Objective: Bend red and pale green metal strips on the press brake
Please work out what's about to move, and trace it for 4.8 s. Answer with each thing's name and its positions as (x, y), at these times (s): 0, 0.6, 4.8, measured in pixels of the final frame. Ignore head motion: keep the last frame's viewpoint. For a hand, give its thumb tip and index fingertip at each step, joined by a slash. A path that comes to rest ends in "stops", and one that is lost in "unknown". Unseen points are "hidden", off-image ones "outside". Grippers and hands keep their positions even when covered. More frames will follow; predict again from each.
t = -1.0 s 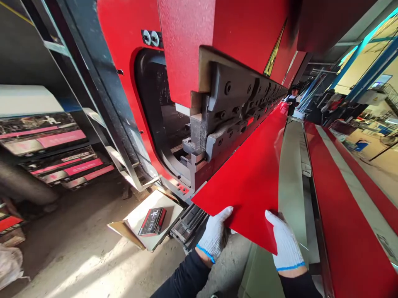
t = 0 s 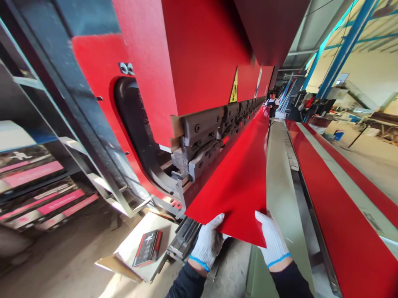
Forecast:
red metal strip with pale green underside: (239, 178) (243, 179) (179, 161)
left hand: (225, 214)/(220, 207) (225, 216)/(221, 206) (156, 167)/(165, 159)

